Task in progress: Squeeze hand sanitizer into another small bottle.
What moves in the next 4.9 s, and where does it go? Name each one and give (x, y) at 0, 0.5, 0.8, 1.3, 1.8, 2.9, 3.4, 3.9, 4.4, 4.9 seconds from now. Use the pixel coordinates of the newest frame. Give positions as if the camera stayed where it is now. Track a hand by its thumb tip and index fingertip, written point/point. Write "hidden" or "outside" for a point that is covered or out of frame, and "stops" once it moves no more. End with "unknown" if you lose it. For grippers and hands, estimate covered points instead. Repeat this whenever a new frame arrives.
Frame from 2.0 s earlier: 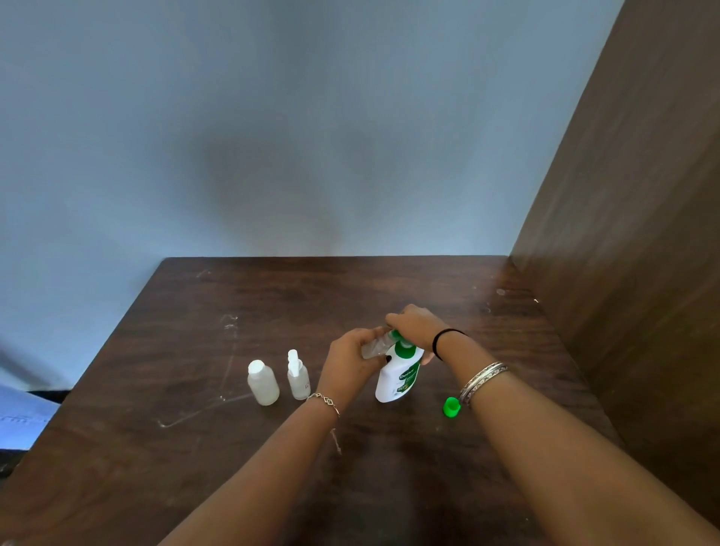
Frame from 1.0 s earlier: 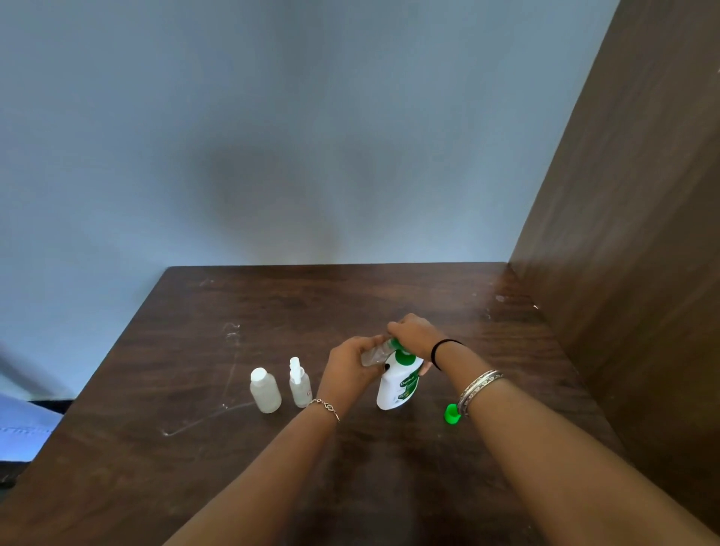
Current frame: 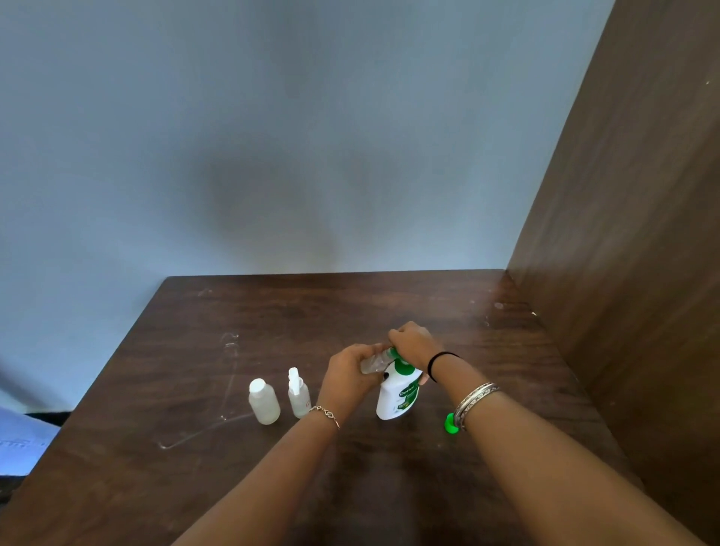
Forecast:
left hand: (387, 368)/(385, 341) (390, 369)/(388, 342) (388, 370)/(386, 343) (389, 368)/(387, 342) (389, 372)/(385, 344) (388, 373)/(383, 343) (379, 383)/(379, 354) stops

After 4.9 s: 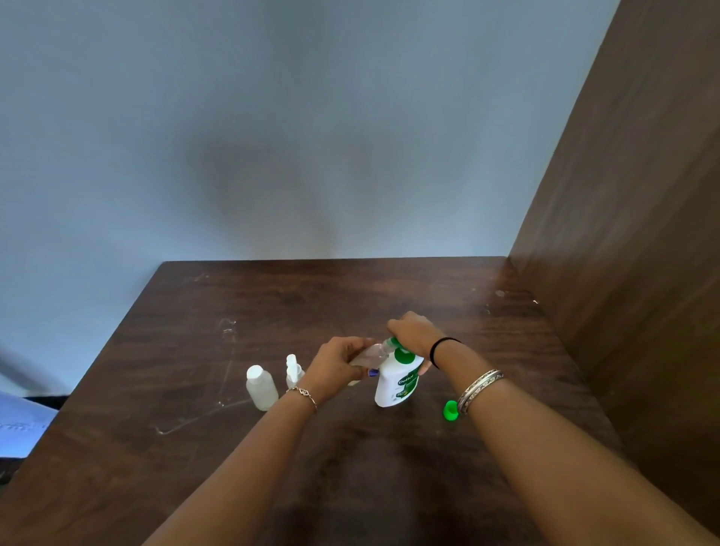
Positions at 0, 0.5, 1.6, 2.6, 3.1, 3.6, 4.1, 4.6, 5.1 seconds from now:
left hand: (373, 369)/(376, 341) (373, 369)/(376, 340) (375, 368)/(377, 339) (374, 368)/(382, 349) (356, 332)/(383, 352) (363, 349)/(378, 356) stops

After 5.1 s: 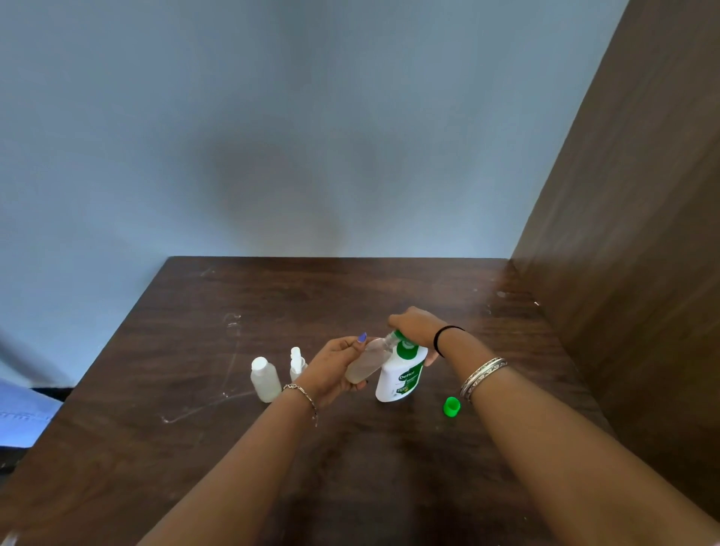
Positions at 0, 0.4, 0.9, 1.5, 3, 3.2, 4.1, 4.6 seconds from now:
right hand: (391, 321)/(397, 333) (394, 316)/(400, 336) (410, 320)/(398, 325) (402, 333)/(399, 320) (398, 318)/(399, 332) (392, 310)/(393, 331) (392, 310)/(398, 328) (401, 301)/(404, 319)

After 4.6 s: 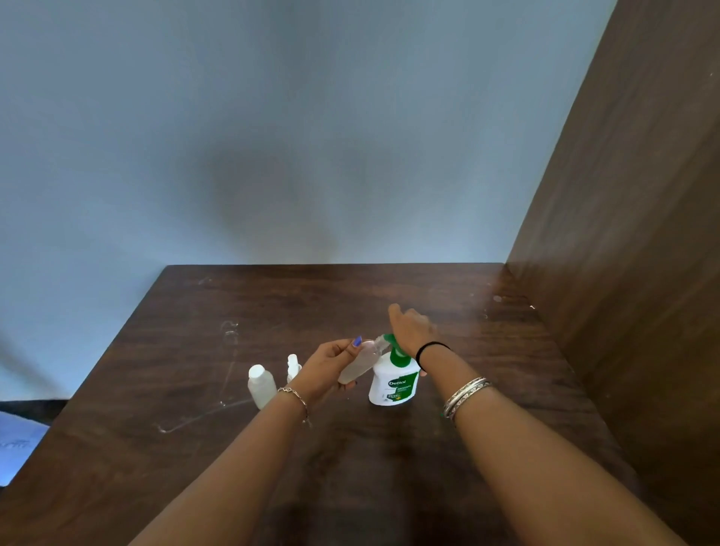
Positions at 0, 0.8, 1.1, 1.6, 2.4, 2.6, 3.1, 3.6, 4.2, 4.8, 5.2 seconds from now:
small clear plastic bottle: (361, 361) (363, 357) (362, 357) (363, 359) (362, 360) (362, 363) (364, 362) (366, 361) (367, 361) (362, 336) (364, 330)
white and green sanitizer pump bottle: (395, 376) (399, 377) (398, 379) (394, 382) (395, 382) (394, 383) (395, 383) (390, 380) (390, 376) (397, 358) (406, 351)
left hand: (362, 342)/(372, 352) (363, 341)/(373, 346) (363, 342)/(374, 345) (365, 346)/(374, 346) (363, 347)/(377, 347) (363, 350)/(376, 349) (363, 346)/(379, 346) (365, 347)/(380, 346) (366, 346)/(380, 344) (355, 316)/(373, 322) (358, 308)/(377, 318)
right hand: (397, 307)/(401, 324) (390, 344)/(389, 319) (394, 345)/(396, 322) (408, 369)/(403, 338) (402, 352)/(397, 338) (404, 355)/(397, 341) (397, 369)/(399, 330) (366, 390)/(413, 330) (369, 376)/(408, 330) (371, 347)/(403, 292) (380, 347)/(399, 288)

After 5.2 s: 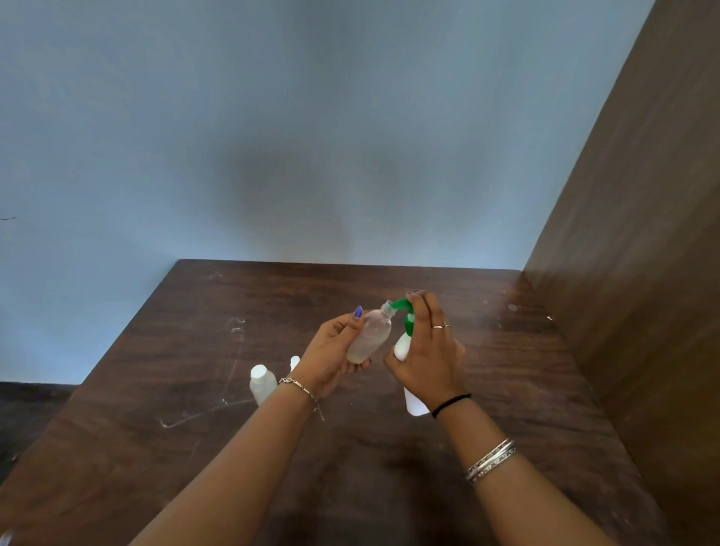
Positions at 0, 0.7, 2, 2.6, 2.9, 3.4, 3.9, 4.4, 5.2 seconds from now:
small clear plastic bottle: (369, 335) (363, 352) (350, 382) (362, 375) stops
white and green sanitizer pump bottle: (413, 360) (392, 379) (397, 395) stops
left hand: (364, 313)/(383, 323) (359, 333)/(375, 343) (346, 358)/(360, 368) (358, 348)/(371, 360) (363, 346)/(373, 361) (364, 347)/(374, 364) (363, 350)/(375, 366) (361, 353)/(380, 361) (363, 354)/(380, 362)
right hand: (385, 354)/(407, 294) (365, 371)/(413, 325) (412, 355)/(397, 346) (407, 316)/(395, 331) (395, 342)/(393, 345) (395, 338)/(393, 351) (389, 331)/(385, 352) stops

